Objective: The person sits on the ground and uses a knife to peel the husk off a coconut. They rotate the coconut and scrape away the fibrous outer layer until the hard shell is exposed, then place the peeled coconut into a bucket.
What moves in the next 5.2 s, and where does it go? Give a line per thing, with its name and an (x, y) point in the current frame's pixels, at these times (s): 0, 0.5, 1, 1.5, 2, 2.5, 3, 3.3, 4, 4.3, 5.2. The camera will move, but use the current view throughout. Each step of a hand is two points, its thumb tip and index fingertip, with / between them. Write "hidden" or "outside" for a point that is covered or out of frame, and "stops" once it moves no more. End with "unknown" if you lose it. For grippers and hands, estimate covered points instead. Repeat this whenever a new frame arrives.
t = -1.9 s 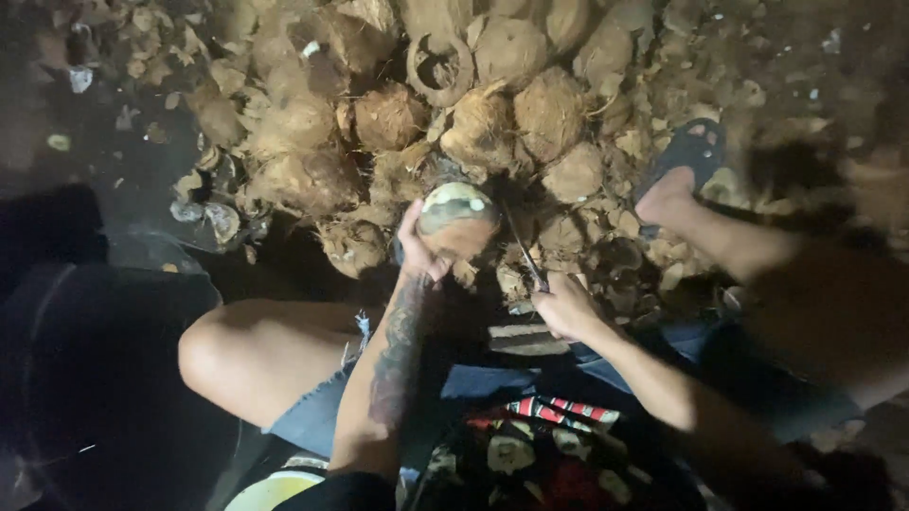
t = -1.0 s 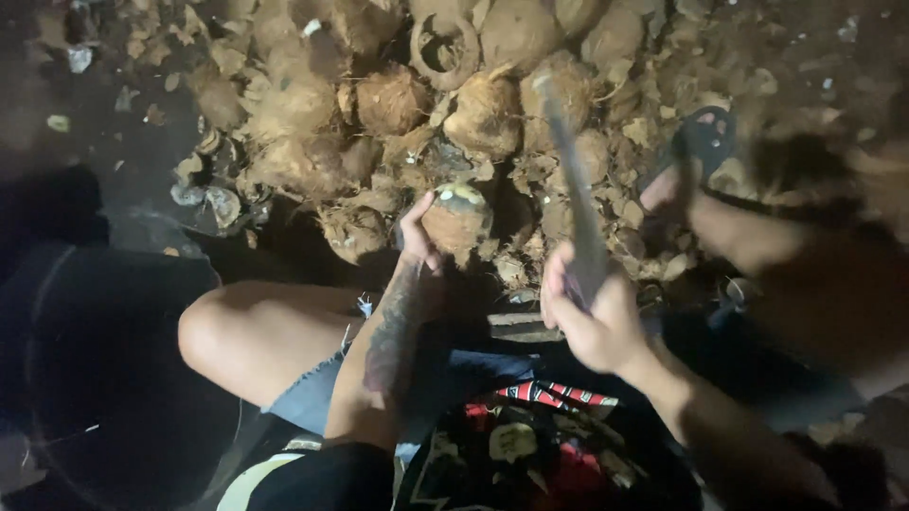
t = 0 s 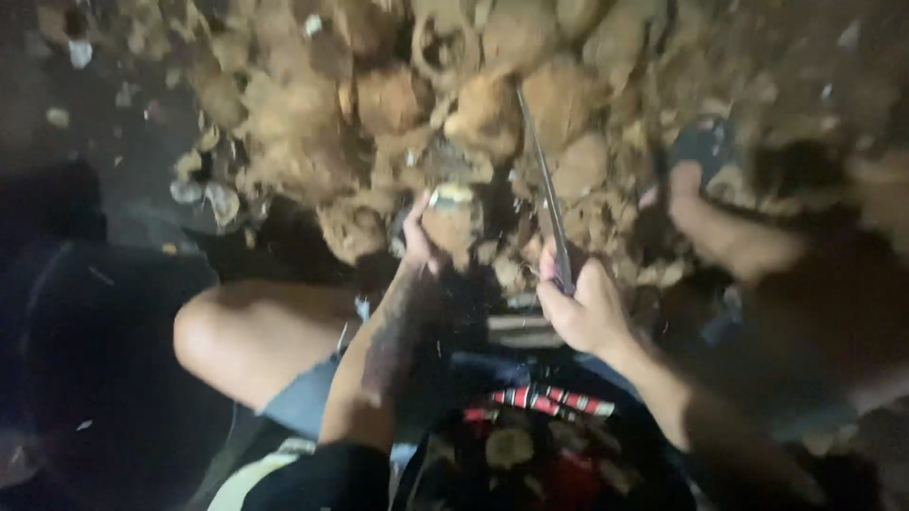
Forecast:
partly shelled coconut: (453, 217) (452, 209) (461, 207) (455, 206) (456, 206) (457, 194) (452, 189) (450, 201) (454, 209) stops
large machete knife: (548, 206) (618, 275) (513, 239) (537, 258) (516, 228) (531, 214) (532, 210) (537, 224) (508, 239) (505, 235) (518, 232)
left hand: (427, 178)/(452, 178) (425, 177)/(452, 178) (437, 179)/(462, 182) (434, 165)/(467, 176) (432, 165)/(465, 175) (425, 160)/(462, 165) (415, 161)/(456, 162) (415, 172)/(453, 172) (422, 189)/(451, 187) (433, 187)/(445, 180) (441, 175)/(462, 177)
right hand: (537, 274)/(542, 277) (540, 291)/(557, 295) (514, 294)/(525, 312) (534, 286)/(541, 297) (530, 282)/(538, 286) (537, 274)/(542, 281) (544, 278)/(548, 279) (541, 286)/(548, 291) (528, 290)/(537, 300) (513, 287)/(519, 294) (524, 285)/(532, 293)

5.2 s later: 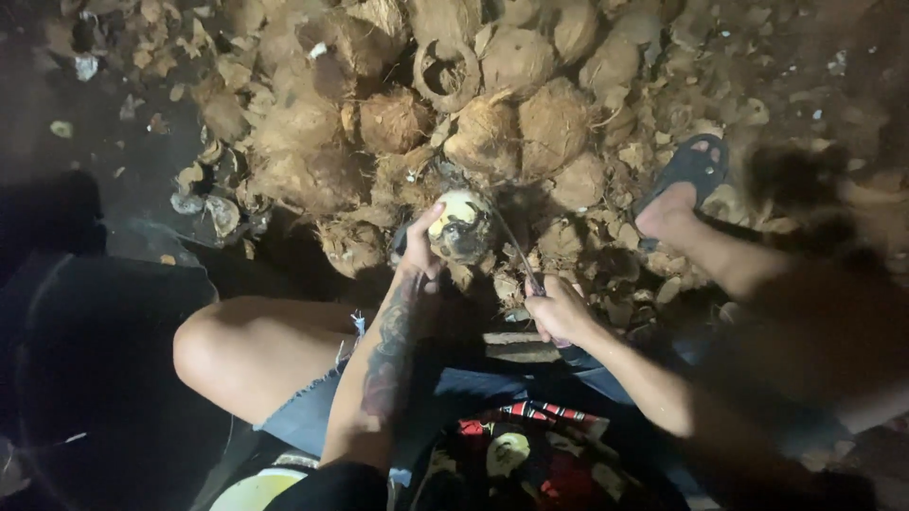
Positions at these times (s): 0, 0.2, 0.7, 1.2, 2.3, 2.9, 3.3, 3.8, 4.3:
partly shelled coconut: (462, 227) (457, 213) (459, 220) (369, 181) outside outside outside outside outside
large machete knife: (520, 253) (530, 258) (557, 277) (518, 239) outside outside outside outside (177, 471)
left hand: (445, 196)/(465, 197) (427, 186)/(456, 183) (421, 194)/(456, 189) (292, 187)/(336, 143) outside outside outside outside outside
right hand: (525, 305)/(533, 313) (520, 326)/(535, 345) (547, 300)/(551, 312) (521, 305)/(524, 317) outside outside outside outside outside

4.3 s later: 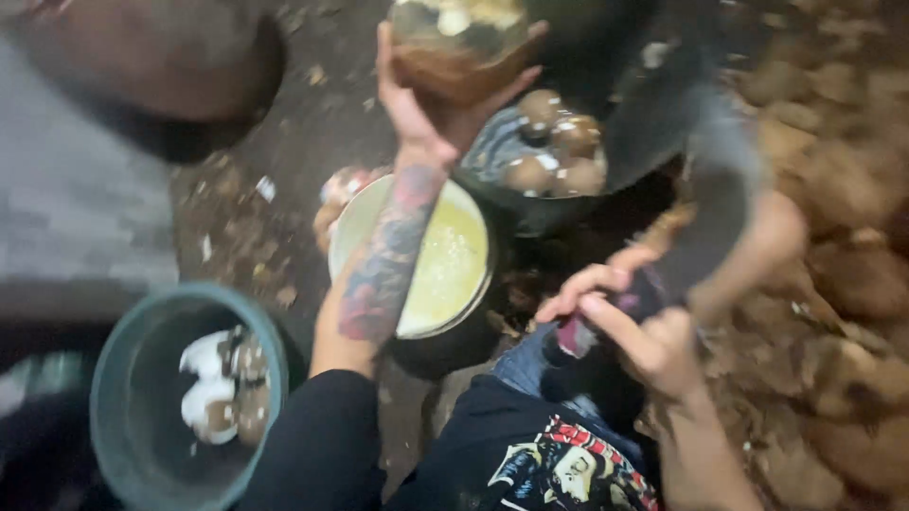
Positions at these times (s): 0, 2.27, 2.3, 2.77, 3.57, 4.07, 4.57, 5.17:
partly shelled coconut: (462, 43) (761, 357) (770, 364) (776, 352) (767, 363) (773, 361) (743, 352) (791, 353)
large machete knife: (696, 241) outside outside (755, 492) outside (798, 447) outside (846, 507)
left hand: (388, 32)/(484, 24) (813, 335)/(790, 354) (822, 335)/(794, 355) (823, 320)/(799, 347) (810, 338)/(800, 355) (827, 343)/(795, 360) (779, 326)/(768, 353) (821, 317)/(818, 352)
right hand: (589, 302)/(618, 292) (758, 503)/(754, 509) (771, 506)/outside (721, 487)/(708, 496) outside (761, 484)/(734, 479) outside (781, 504)/(789, 508)

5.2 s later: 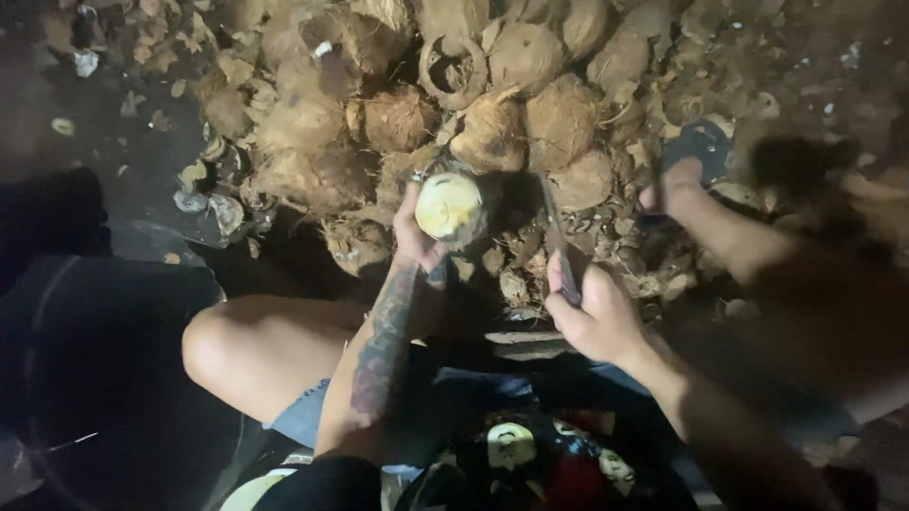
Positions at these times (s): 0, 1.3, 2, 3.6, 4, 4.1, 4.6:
partly shelled coconut: (450, 209) (469, 218) (468, 212) (478, 211) (470, 211) (459, 207) (483, 222)
large machete knife: (560, 246) (713, 368) (553, 295) (543, 233) (551, 296) (531, 254) (530, 263)
left hand: (415, 187)/(455, 182) (452, 187)/(475, 188) (451, 191)/(471, 187) (451, 203)/(468, 200) (441, 200)/(459, 189) (428, 206)/(453, 194) (480, 209)/(472, 188)
right hand: (554, 298)/(557, 294) (555, 318)/(563, 331) (541, 304)/(542, 296) (546, 304)/(552, 308) (523, 298)/(530, 308) (533, 305)/(539, 311) (538, 305)/(542, 306)

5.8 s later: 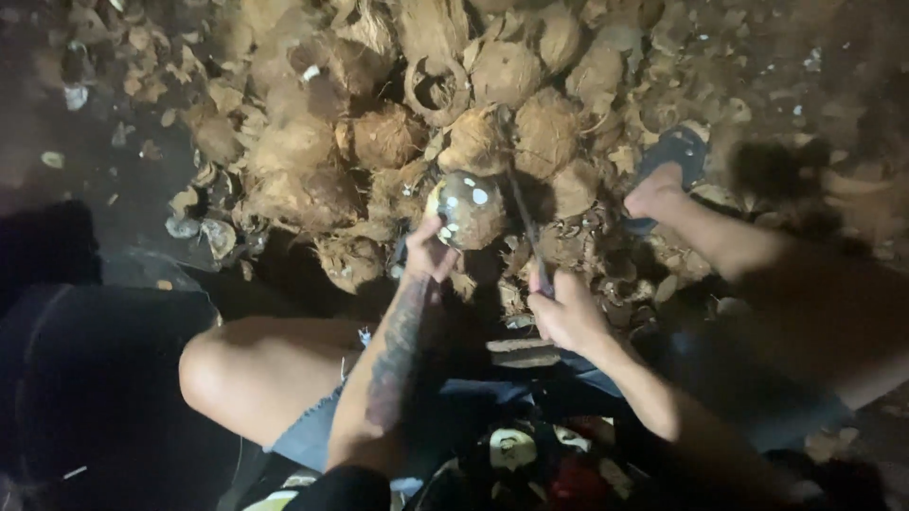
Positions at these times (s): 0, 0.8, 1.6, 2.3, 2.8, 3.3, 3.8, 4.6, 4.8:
partly shelled coconut: (464, 210) (464, 223) (459, 214) (465, 219) (483, 228) (474, 231) (469, 231) (473, 228) (472, 220)
large machete knife: (530, 234) (503, 263) (665, 282) (745, 354) (525, 259) (544, 266) (702, 250) (520, 264) (536, 250)
left hand: (442, 215)/(456, 209) (455, 217)/(465, 193) (449, 204)/(440, 187) (459, 212)/(454, 191) (481, 231)/(474, 190) (450, 215)/(466, 189) (454, 213)/(467, 201) (456, 207)/(469, 188) (446, 204)/(464, 179)
right hand: (534, 303)/(538, 309) (521, 324)/(526, 323) (551, 331)/(561, 337) (571, 300)/(576, 314) (533, 307)/(538, 311) (541, 297)/(545, 310) (592, 323)/(605, 334) (509, 309)/(522, 329) (517, 302)/(521, 311)

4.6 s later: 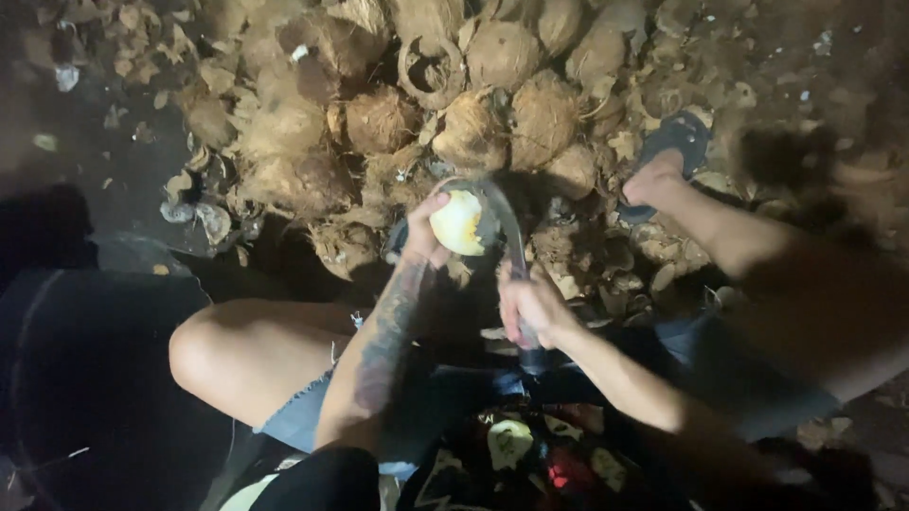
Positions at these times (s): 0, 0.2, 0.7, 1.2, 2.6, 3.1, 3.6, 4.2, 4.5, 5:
partly shelled coconut: (467, 219) (467, 210) (461, 208) (463, 220) (451, 199) (469, 201) (454, 210) (465, 203) (459, 200) (473, 215)
large machete knife: (514, 255) (530, 241) (534, 250) (521, 245) (538, 236) (506, 259) (497, 275) (545, 256) (511, 250) (506, 271)
left hand: (450, 197)/(465, 177) (440, 193)/(459, 168) (435, 183)/(458, 186) (446, 187)/(463, 182) (417, 171)/(448, 168) (454, 173)/(461, 172) (428, 184)/(459, 168) (454, 174)/(475, 170) (442, 168)/(463, 167) (457, 193)/(485, 168)
right hand: (502, 301)/(515, 321) (509, 294)/(513, 304) (530, 286)/(538, 306) (534, 297)/(542, 299) (534, 314)/(540, 319) (522, 316)/(535, 325) (522, 339)/(536, 337) (541, 338)/(547, 340) (527, 306)/(528, 305) (535, 326)/(541, 324)

